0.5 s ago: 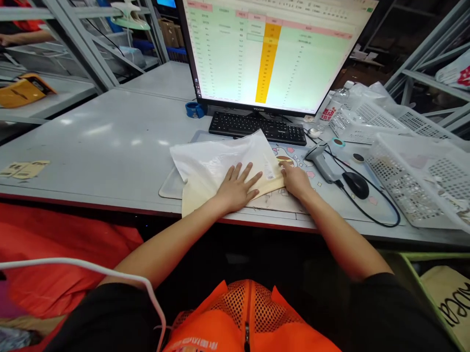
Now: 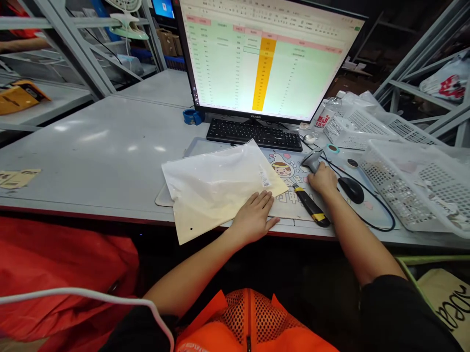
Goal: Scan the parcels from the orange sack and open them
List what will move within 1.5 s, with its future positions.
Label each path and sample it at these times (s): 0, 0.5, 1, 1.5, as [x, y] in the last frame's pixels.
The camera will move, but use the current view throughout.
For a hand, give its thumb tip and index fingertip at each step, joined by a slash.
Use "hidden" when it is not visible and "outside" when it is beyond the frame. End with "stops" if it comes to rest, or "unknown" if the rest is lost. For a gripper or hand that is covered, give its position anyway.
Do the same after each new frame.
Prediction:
gray barcode scanner: [314, 163] [305, 170] [313, 159] [318, 165]
left hand: [281, 218]/[274, 198] [278, 219]/[275, 198] [234, 217]/[232, 189] [227, 216]/[225, 191]
right hand: [312, 174]/[321, 167] [306, 190]/[313, 188] [305, 161]/[313, 154] [270, 149]/[277, 138]

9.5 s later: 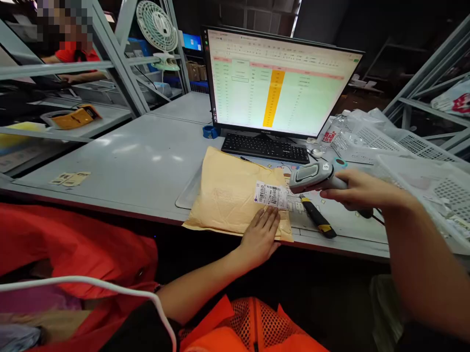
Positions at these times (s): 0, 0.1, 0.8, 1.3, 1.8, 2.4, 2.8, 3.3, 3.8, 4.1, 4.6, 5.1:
gray barcode scanner: [317, 177] [309, 184] [314, 175] [320, 179] stops
black and yellow utility knife: [317, 217] [317, 217] [317, 217] hidden hidden [320, 208] [346, 257] [349, 303] [313, 307] [344, 305] [352, 322] [291, 267]
yellow padded envelope: [236, 196] [236, 196] [236, 196] [236, 196] [236, 196] [215, 184] [266, 254] [275, 277] [260, 288] [292, 273] [275, 310] [264, 311]
left hand: [280, 243]/[279, 214] [281, 243]/[279, 215] [233, 231]/[251, 207] [219, 224]/[239, 205] [218, 227]/[239, 205] [180, 170]/[190, 173] [221, 248]/[227, 245] [242, 251]/[240, 251] [267, 272]/[261, 255] [239, 278]/[240, 259] [239, 278]/[240, 272] [224, 313]/[237, 315]
right hand: [319, 194]/[322, 192] [313, 202]/[314, 199] [310, 182]/[319, 176] [280, 166]/[285, 162] [277, 162]/[281, 157] [318, 203]/[316, 194] [349, 206]/[314, 201] [334, 271]/[335, 263] [298, 283]/[304, 274] [332, 275]/[342, 279] [332, 299]/[337, 301] [292, 264]/[298, 266]

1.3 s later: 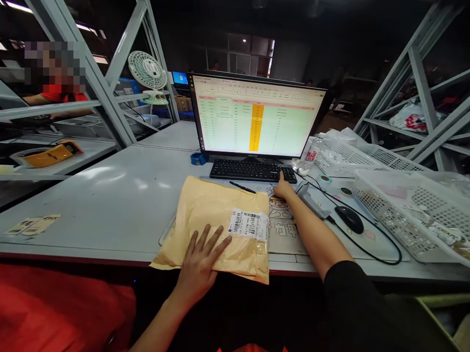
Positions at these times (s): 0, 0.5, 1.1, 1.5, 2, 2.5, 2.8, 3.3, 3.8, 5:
black and yellow utility knife: hidden hidden [311, 231] [337, 304] [355, 351] outside [354, 346] outside [291, 306] [277, 229]
yellow padded envelope: [219, 230] [219, 230] [200, 224] [262, 296] [275, 324] [260, 340] [294, 311] outside outside [232, 336]
left hand: [209, 260]/[229, 236] [208, 265]/[230, 236] [163, 211]/[174, 210] [210, 297]/[218, 288] [234, 299]/[232, 296] [265, 316]/[258, 294] [234, 329]/[235, 302] [233, 334]/[233, 326] outside [226, 311]/[221, 327]
right hand: [269, 187]/[274, 183] [266, 184]/[269, 179] [310, 223]/[307, 213] [336, 233]/[304, 226] [336, 305]/[336, 293] [302, 325]/[307, 311] [336, 306]/[348, 309] [340, 342]/[346, 342] [293, 300]/[300, 300] [232, 337]/[225, 315]

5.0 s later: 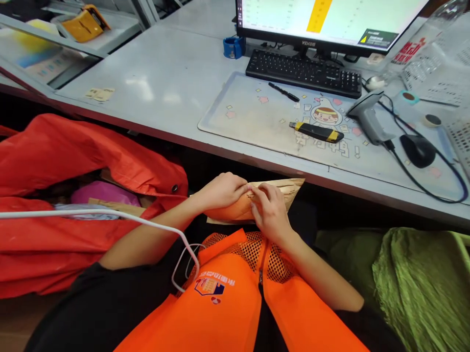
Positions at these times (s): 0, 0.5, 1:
left hand: [250, 186]/[245, 196] [235, 177]/[227, 184] [240, 171]/[232, 174]
right hand: [253, 201]/[249, 189] [239, 216]/[238, 221] [221, 210]/[228, 202]

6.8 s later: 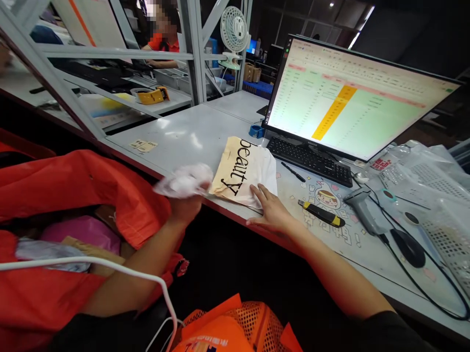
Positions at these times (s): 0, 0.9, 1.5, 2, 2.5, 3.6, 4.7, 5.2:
gray barcode scanner: [365, 210] [365, 210] [365, 210] [365, 210] [365, 210] [365, 200] [359, 201] [354, 197]
white and cream beauty mailer: [245, 173] [303, 209] [288, 195] [245, 223] [273, 184] [258, 196] [256, 191] [256, 191]
small clear plastic packet: [184, 182] [229, 168] stops
left hand: [208, 179]/[199, 172] [271, 187]/[276, 187] [259, 231]/[251, 227] [196, 174]/[189, 180] [328, 155]/[326, 149] [290, 219]/[294, 201] [295, 233]/[295, 215] [295, 232]/[295, 215]
right hand: [245, 225]/[251, 186] [349, 196]/[345, 198] [317, 151]/[318, 159] [320, 246]/[306, 234] outside/[222, 311] [342, 187]/[342, 192] [355, 213]/[363, 210] [351, 210]/[355, 215]

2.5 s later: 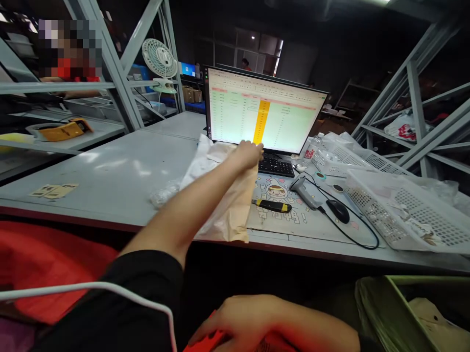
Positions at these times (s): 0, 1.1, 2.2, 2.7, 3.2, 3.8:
gray barcode scanner: [305, 191] [300, 184] [300, 187] [291, 184] stops
white and cream beauty mailer: [220, 193] [209, 208] [205, 204] stops
left hand: [261, 156]/[260, 151] [247, 220]/[248, 202] [252, 231]/[251, 215] stops
right hand: outside/[184, 342] [283, 179]/[284, 184] [299, 197]/[305, 193] [290, 195]/[295, 199] [293, 200]/[292, 203] [291, 194]/[298, 200]

